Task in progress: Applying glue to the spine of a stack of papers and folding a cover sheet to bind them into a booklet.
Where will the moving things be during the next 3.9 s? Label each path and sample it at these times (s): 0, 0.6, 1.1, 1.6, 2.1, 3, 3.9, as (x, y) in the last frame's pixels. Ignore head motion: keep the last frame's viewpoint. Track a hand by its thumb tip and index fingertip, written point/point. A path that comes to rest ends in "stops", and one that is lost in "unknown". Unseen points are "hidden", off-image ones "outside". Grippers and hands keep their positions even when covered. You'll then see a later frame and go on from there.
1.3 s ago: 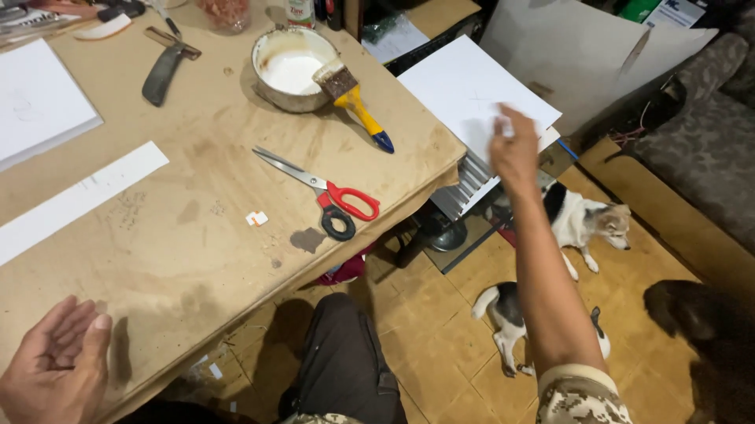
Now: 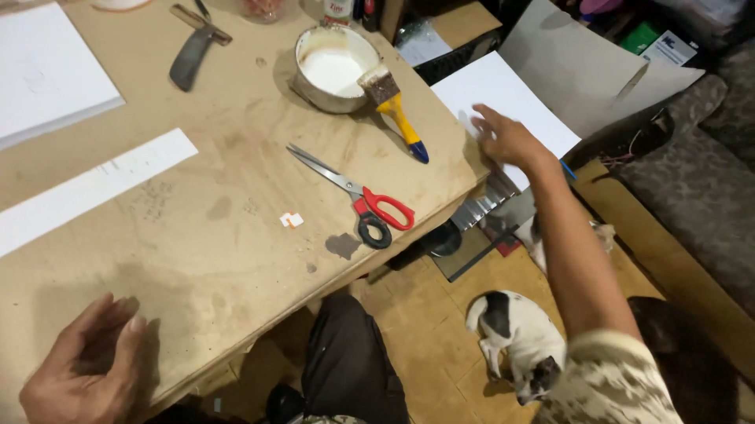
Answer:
stack of white paper marked with an X and writing: (41, 71) (41, 71) (41, 71) (41, 71) (38, 79) (56, 131) (181, 287)
left hand: (140, 311)/(115, 297) (156, 325)/(125, 296) (154, 321)/(132, 297) (104, 246)/(112, 207) outside outside outside/(48, 409)
right hand: (486, 138)/(474, 105) (497, 169)/(501, 137) (494, 181)/(496, 137) (337, 234)/(338, 213) (235, 251)/(233, 228) (262, 241)/(264, 217) (276, 335)/(279, 307)

